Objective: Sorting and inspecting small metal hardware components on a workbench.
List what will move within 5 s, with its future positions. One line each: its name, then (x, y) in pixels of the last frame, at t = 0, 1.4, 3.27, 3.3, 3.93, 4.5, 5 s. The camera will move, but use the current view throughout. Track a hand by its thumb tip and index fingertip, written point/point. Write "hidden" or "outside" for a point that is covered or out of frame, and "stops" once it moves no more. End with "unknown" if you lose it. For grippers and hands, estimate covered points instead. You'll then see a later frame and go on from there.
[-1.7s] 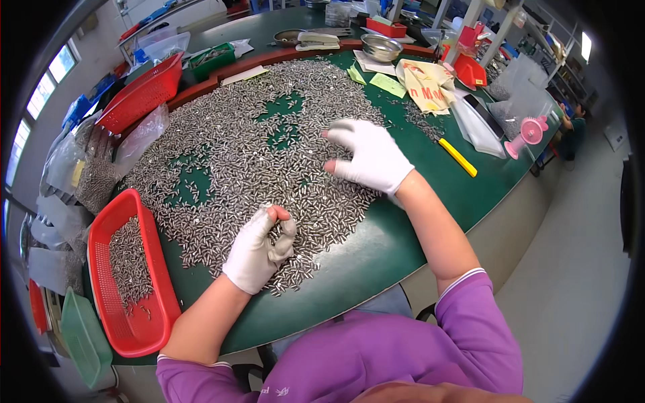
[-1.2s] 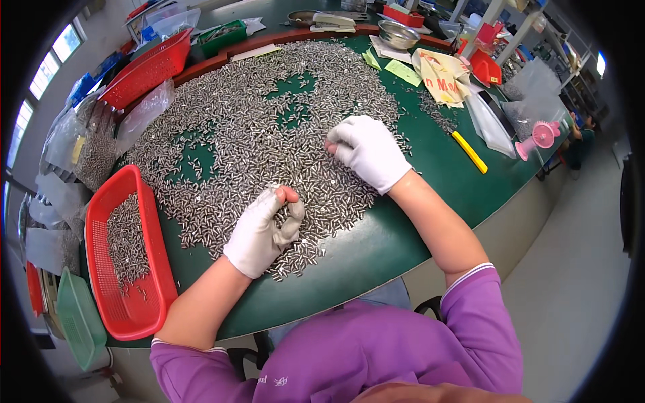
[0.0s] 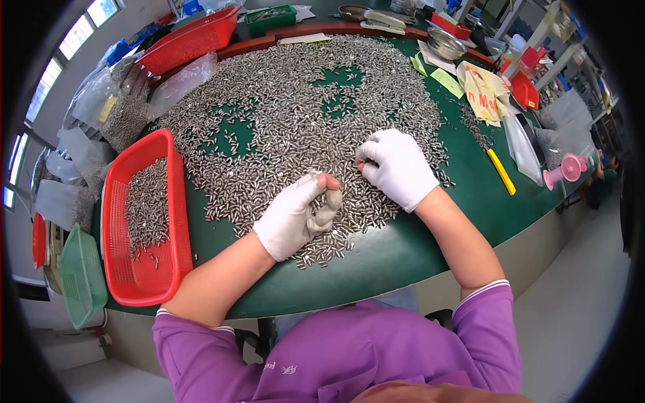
left hand: (322, 173)/(332, 183) (323, 175)/(335, 182) (336, 189)/(340, 183) (336, 188)/(339, 183) (327, 177)/(337, 183) (326, 180)/(331, 182) (332, 183)/(336, 184)
right hand: (362, 166)/(365, 163) (361, 165)/(364, 160) (341, 186)/(336, 179) (343, 185)/(336, 178) (355, 173)/(357, 167) (351, 173)/(352, 166) (360, 169)/(357, 158)

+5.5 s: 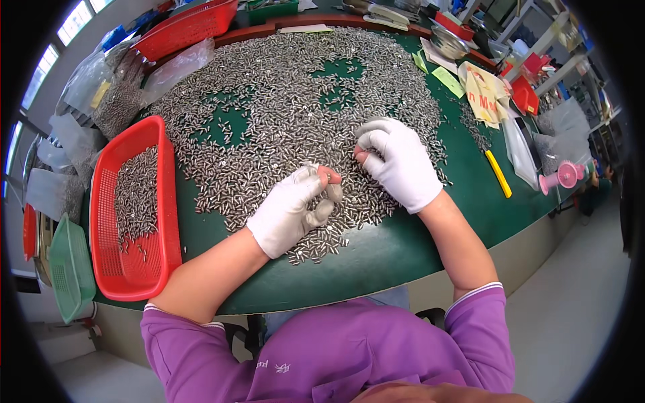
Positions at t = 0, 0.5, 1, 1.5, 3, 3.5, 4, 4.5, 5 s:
right hand: (359, 157)/(360, 151) (340, 185)/(342, 175) (338, 181)/(338, 178) (367, 140)/(367, 137) (372, 147)/(371, 143) (347, 174)/(336, 159) (352, 164)/(354, 158) (342, 174)/(343, 167) (347, 163)/(343, 146)

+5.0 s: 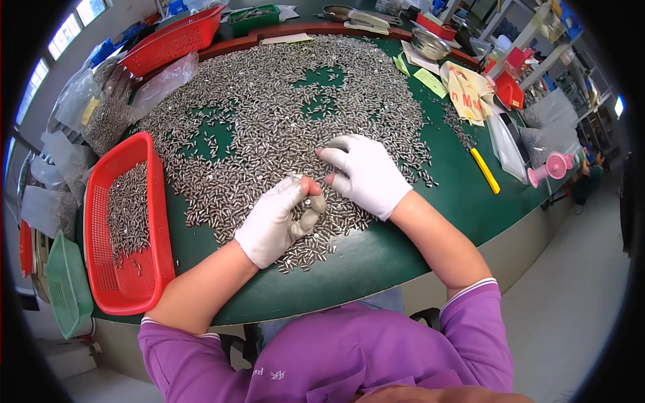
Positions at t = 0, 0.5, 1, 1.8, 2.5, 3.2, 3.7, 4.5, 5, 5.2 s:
handful of small metal pins: (303, 205) (304, 207) (296, 201) (283, 190) (282, 191) (287, 194) stops
left hand: (302, 182)/(310, 189) (308, 181)/(314, 188) (295, 175)/(300, 169) (280, 165)/(292, 168) (277, 166)/(291, 175) (285, 169)/(299, 174) (289, 171)/(299, 173) (294, 176)/(300, 176) (282, 169)/(296, 175) (288, 169)/(299, 172)
right hand: (332, 171)/(328, 154) (339, 165)/(340, 159) (299, 173)/(300, 169) (309, 162)/(305, 156) (315, 166)/(316, 161) (314, 161)/(306, 146) (304, 166)/(291, 151) (302, 178)/(279, 155) (316, 160)/(315, 157) (310, 155)/(301, 145)

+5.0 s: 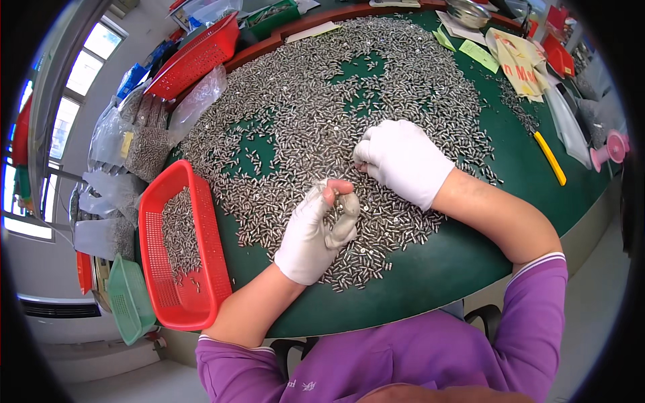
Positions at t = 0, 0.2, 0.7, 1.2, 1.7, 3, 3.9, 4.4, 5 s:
left hand: (327, 185)/(345, 188) (332, 186)/(347, 185) (342, 191)/(351, 190) (330, 187)/(347, 188) (340, 194)/(345, 186) (332, 187)/(346, 187) (328, 183)/(344, 194) (339, 189)/(348, 191) (323, 187)/(341, 189)
right hand: (366, 165)/(366, 161) (357, 165)/(346, 154) (351, 188)/(322, 175) (364, 171)/(365, 165) (354, 190)/(342, 179) (368, 182)/(363, 171) (368, 174)/(366, 170) (353, 191)/(350, 182) (373, 177)/(374, 170)

